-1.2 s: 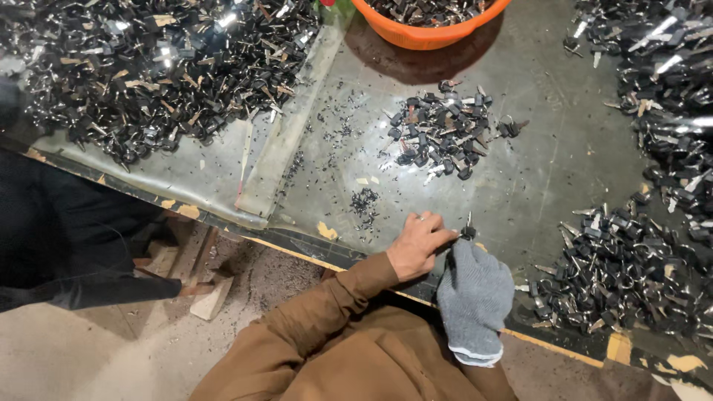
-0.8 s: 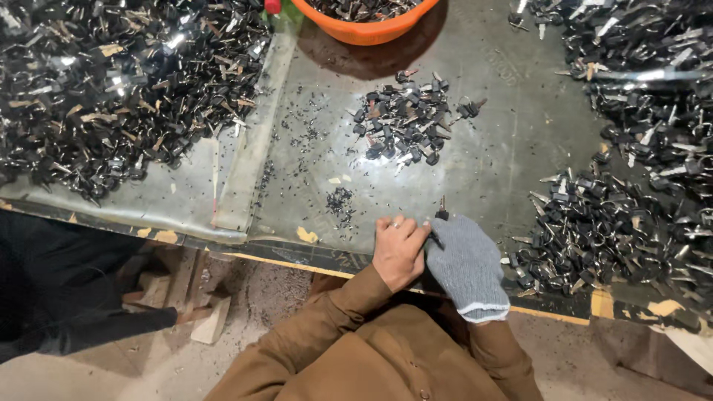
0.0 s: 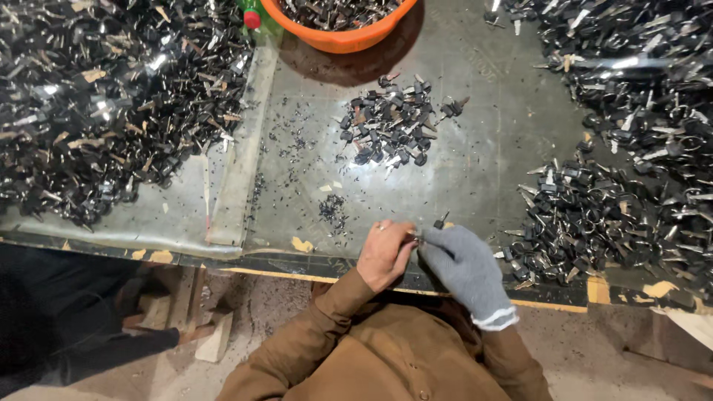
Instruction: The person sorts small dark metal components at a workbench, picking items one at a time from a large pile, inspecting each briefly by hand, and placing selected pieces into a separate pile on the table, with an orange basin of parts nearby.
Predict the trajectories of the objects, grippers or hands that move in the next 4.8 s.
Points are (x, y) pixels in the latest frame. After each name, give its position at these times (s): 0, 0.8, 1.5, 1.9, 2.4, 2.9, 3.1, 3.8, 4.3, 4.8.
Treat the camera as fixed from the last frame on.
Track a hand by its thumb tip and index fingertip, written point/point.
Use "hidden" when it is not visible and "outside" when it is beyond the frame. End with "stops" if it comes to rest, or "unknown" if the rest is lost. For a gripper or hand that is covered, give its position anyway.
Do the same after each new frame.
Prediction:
black-headed keys on a ring: (438, 225) (411, 237) (434, 262) (427, 219) (426, 222) (426, 218) (425, 219) (424, 218) (425, 216) (423, 212)
left hand: (407, 248)/(414, 228) (394, 254)/(400, 228) (418, 287)/(420, 270) (415, 242)/(426, 228) (408, 244)/(414, 238) (408, 241)/(414, 236) (408, 246)/(419, 237) (409, 239)/(415, 232) (414, 238)/(413, 233) (415, 236)/(414, 230)
right hand: (425, 251)/(428, 233) (441, 253)/(436, 233) (434, 270)/(449, 228) (436, 246)/(448, 230) (425, 253)/(426, 239) (424, 249)/(422, 230) (423, 248)/(425, 234) (423, 243)/(426, 227) (425, 239)/(429, 229) (425, 237)/(422, 222)

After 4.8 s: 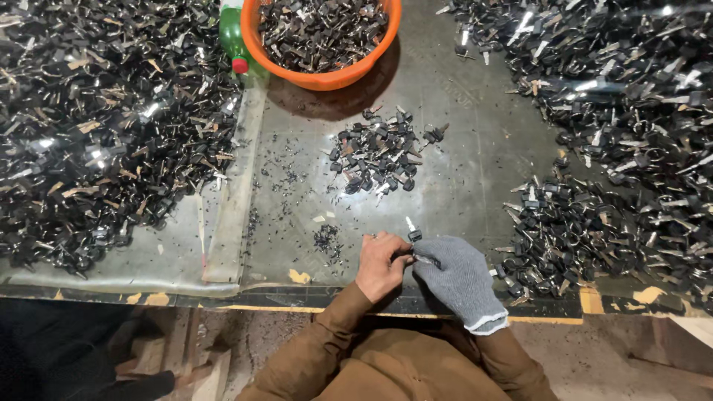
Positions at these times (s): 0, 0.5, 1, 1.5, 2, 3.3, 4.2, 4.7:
black-headed keys on a ring: (414, 235) (415, 233) (415, 234) (410, 231) (409, 224) (402, 239) (405, 240) (421, 284)
left hand: (409, 259)/(408, 253) (406, 255)/(404, 250) (408, 256)/(405, 251) (405, 252)/(404, 245) (401, 248)/(402, 242) (392, 264)/(390, 237) (398, 273)/(405, 245) (413, 295)/(408, 282)
right hand: (419, 260)/(415, 246) (419, 257)/(417, 247) (418, 258)/(418, 248) (417, 256)/(416, 241) (410, 250)/(411, 243) (407, 272)/(406, 250) (434, 260)/(428, 243) (424, 300)/(425, 263)

